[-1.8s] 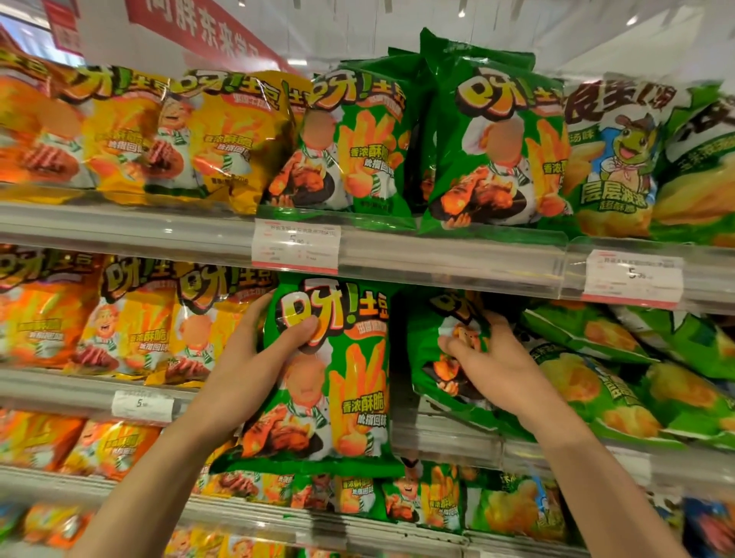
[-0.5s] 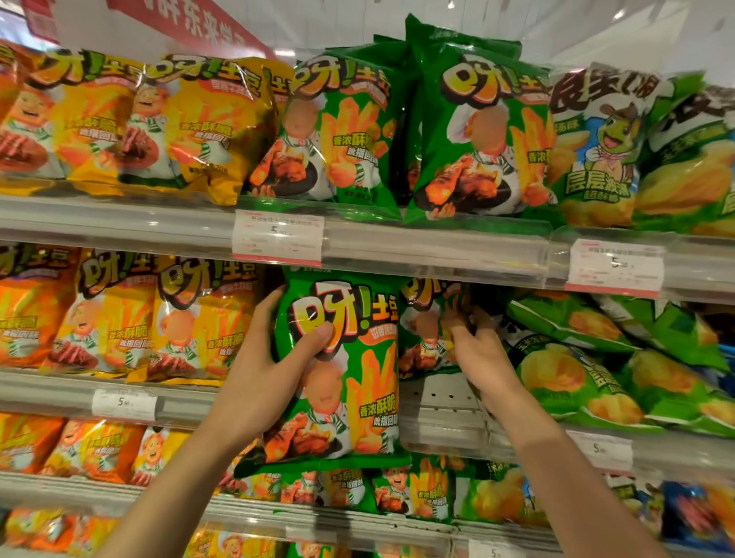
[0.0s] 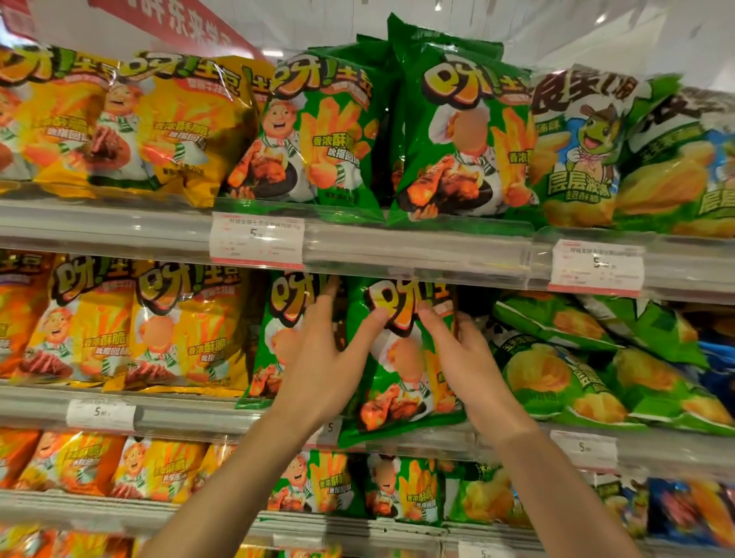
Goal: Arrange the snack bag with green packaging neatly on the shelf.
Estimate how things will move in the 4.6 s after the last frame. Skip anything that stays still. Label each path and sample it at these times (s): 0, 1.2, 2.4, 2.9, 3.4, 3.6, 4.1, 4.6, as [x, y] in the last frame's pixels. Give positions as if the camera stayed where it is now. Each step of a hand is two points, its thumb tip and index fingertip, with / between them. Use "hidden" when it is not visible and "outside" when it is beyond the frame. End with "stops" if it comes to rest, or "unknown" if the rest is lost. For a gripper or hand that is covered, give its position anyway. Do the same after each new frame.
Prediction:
green potato stick bag with chef: [402, 357] [410, 340] stops
green and white frog chip bag: [643, 327] [643, 327] [643, 327] [643, 327] [633, 321] [621, 321] [647, 330] [650, 338]
left hand: [382, 312]/[351, 292] [331, 348]/[302, 299] [352, 446]/[358, 431] [549, 405]/[543, 385] [537, 311]/[495, 278] [540, 306]/[507, 281] [538, 310]/[519, 288] [535, 310]/[522, 287]
right hand: [424, 301]/[435, 299] [375, 357]/[453, 311] [502, 474]/[488, 478] [667, 426]/[654, 438] [650, 345]/[678, 310] [631, 345]/[665, 311] [653, 354]/[680, 303] [668, 350]/[675, 299]

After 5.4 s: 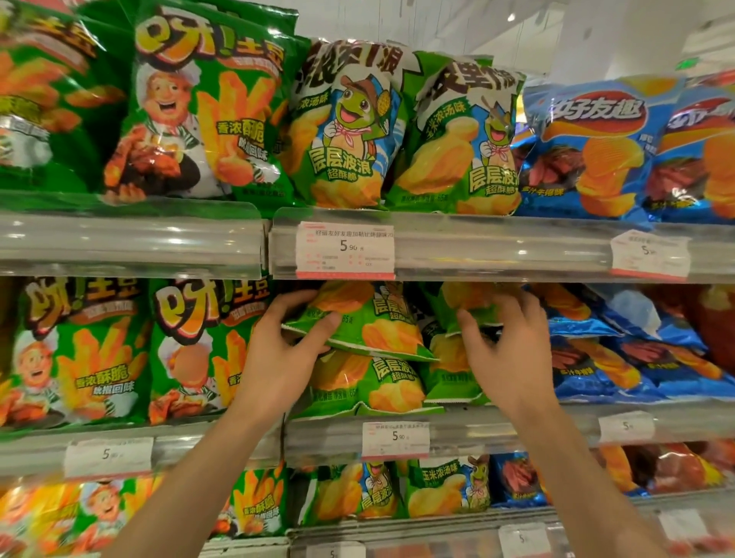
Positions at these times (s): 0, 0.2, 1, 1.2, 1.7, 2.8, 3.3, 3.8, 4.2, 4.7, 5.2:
green and white frog chip bag: [362, 320] [359, 328] [340, 387] [275, 396] [204, 387] [207, 381] [336, 341] [353, 340] stops
green and white frog chip bag: [471, 305] [486, 303] stops
green and white frog chip bag: [362, 383] [362, 383] [381, 374] [386, 372] [362, 351] [347, 325] hidden hidden hidden hidden hidden
left hand: [334, 316]/[321, 292] [326, 331]/[311, 304] [325, 332]/[304, 298] [246, 351]/[232, 310] [163, 352]/[148, 296] [165, 348]/[142, 295] [320, 314]/[293, 279] [324, 305]/[305, 292] [324, 307]/[303, 293] [281, 378]/[284, 344] [320, 408]/[326, 388]
right hand: [464, 311]/[482, 301] [410, 296]/[412, 309] [396, 370]/[407, 333] [384, 330]/[394, 315] [340, 339]/[382, 313] [361, 302]/[382, 299] [371, 288]/[372, 289] [379, 297]/[391, 302] [376, 299]/[393, 306] [385, 352]/[391, 335] [496, 381]/[484, 389]

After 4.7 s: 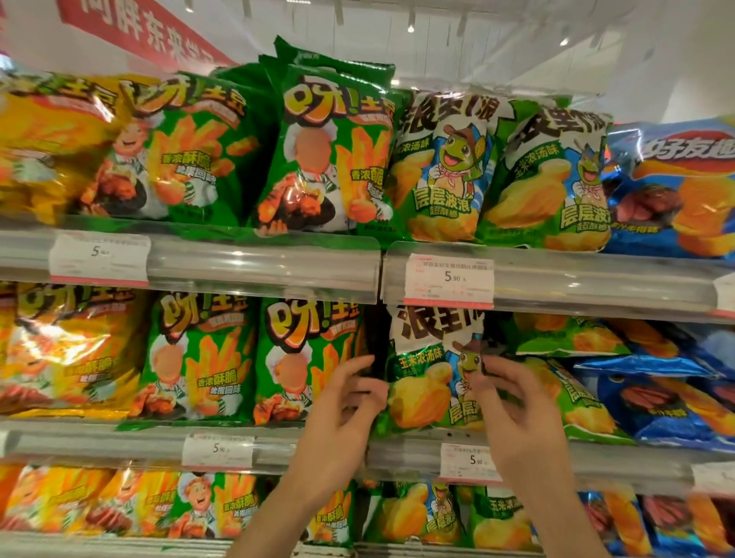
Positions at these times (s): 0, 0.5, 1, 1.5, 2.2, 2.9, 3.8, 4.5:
green and white frog chip bag: [565, 335] [565, 335] [572, 335] [571, 353] [593, 387] [479, 398] [454, 397] [450, 395]
green and white frog chip bag: [574, 400] [574, 400] [574, 400] [574, 400] [552, 391] [534, 384] [515, 358] [505, 350]
left hand: [374, 393]/[377, 361] [417, 424]/[417, 407] [542, 361]/[532, 333] [530, 337]/[529, 341] [582, 345]/[511, 323] [479, 360]/[428, 322] [455, 359]/[415, 318] [449, 358]/[414, 319]
right hand: [474, 376]/[478, 360] [584, 415]/[572, 421] [613, 349]/[616, 335] [615, 336]/[610, 341] [636, 367]/[634, 370] [513, 366]/[528, 352] [499, 356]/[545, 328] [493, 363]/[542, 335]

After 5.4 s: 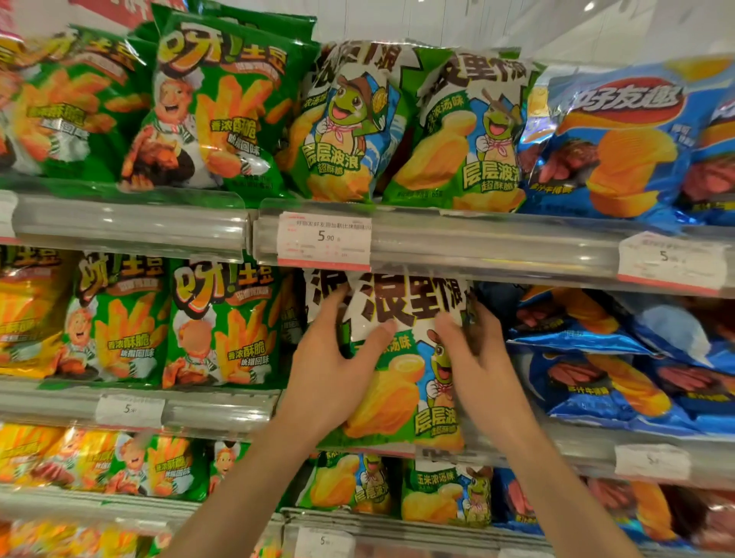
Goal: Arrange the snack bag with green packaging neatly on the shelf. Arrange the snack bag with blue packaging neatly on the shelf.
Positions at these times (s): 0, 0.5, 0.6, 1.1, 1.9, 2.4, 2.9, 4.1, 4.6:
green and white frog chip bag: [322, 311] [349, 332] [351, 332] [353, 333] [346, 332] stops
green and white frog chip bag: [404, 359] [449, 343] [447, 343] stops
blue steak flavor chip bag: [672, 330] [672, 330] [672, 330] [672, 330] [672, 330] [672, 330] [672, 330] [729, 335] outside
left hand: [391, 322]/[361, 283] [374, 340]/[345, 291] [374, 341]/[342, 289] [374, 347]/[344, 285] [327, 357]/[316, 310] [315, 431]/[317, 406] [485, 431]/[484, 410] [579, 354]/[562, 321] [568, 335]/[558, 323]
right hand: [451, 315]/[467, 294] [483, 307]/[514, 281] [470, 316]/[508, 284] [424, 346]/[480, 306] [447, 362]/[478, 330] [465, 453]/[459, 448] [625, 444]/[613, 440] [670, 346]/[666, 350] [648, 320]/[655, 365]

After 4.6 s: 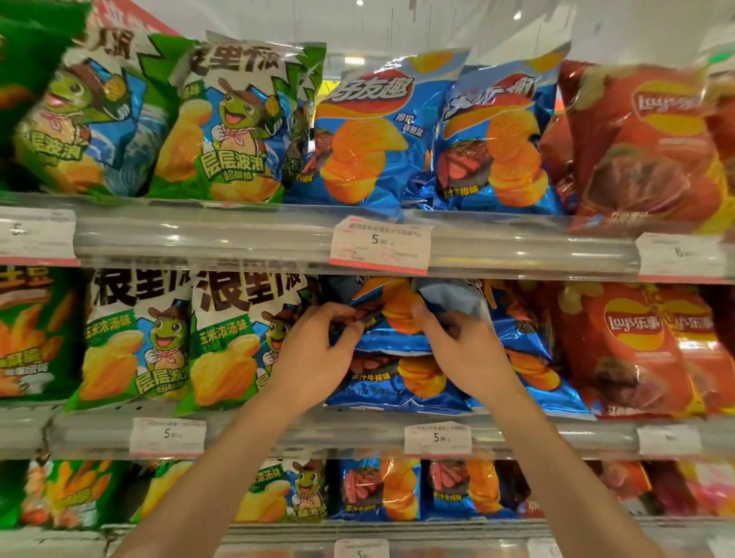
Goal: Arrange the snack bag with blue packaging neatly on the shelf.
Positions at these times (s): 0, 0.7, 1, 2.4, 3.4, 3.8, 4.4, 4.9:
blue steak flavor chip bag: [388, 316] [383, 339] [386, 341] [386, 342] [370, 386] [312, 392] [251, 377] [250, 376]
blue steak flavor chip bag: [482, 313] [482, 313] [481, 315] [499, 323] [512, 322] stops
blue steak flavor chip bag: [396, 382] [396, 382] [396, 382] [396, 382] hidden hidden [396, 358] [375, 329]
left hand: [356, 323]/[355, 312] [383, 307]/[340, 269] [378, 319]/[338, 271] [377, 321]/[338, 270] [369, 353]/[325, 278] [300, 342]/[289, 315] [240, 322]/[223, 313] [234, 317]/[219, 306]
right hand: [419, 304]/[436, 347] [417, 339]/[416, 339] [468, 329]/[480, 314] [474, 323]/[523, 302] [410, 342]/[423, 330] [350, 358]/[359, 335] [359, 345]/[407, 333] [368, 318]/[406, 284]

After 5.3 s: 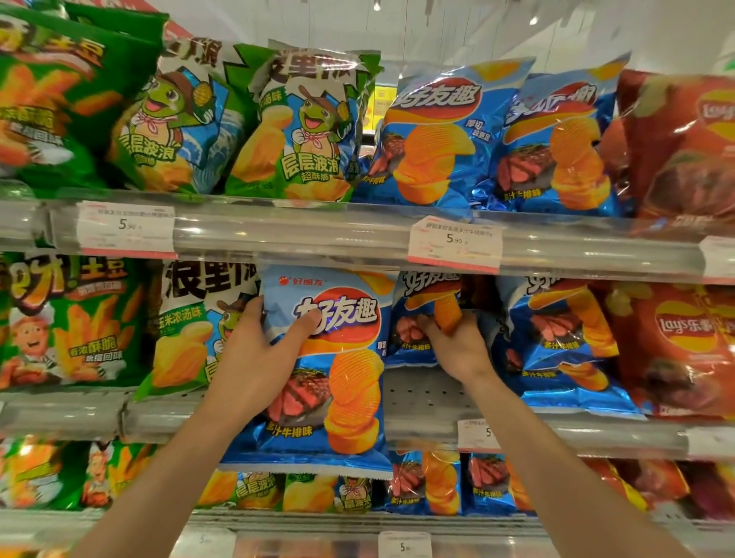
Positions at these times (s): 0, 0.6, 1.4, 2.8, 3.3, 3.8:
blue steak flavor chip bag: [319, 366] [383, 374] [427, 335] [447, 337] stops
blue steak flavor chip bag: [559, 321] [559, 321] [559, 321] [559, 321] [566, 324] [549, 352]
blue steak flavor chip bag: [425, 319] [466, 322] hidden hidden hidden hidden
left hand: [312, 312]/[293, 303] [372, 321]/[356, 313] [422, 334]/[392, 286] [513, 382]/[510, 361] [565, 332]/[514, 295] [550, 369]/[495, 313]
right hand: [419, 318]/[436, 323] [469, 300]/[452, 314] [447, 336]/[466, 298] [641, 381]/[631, 374] [640, 359]/[637, 353] [595, 323]/[584, 320]

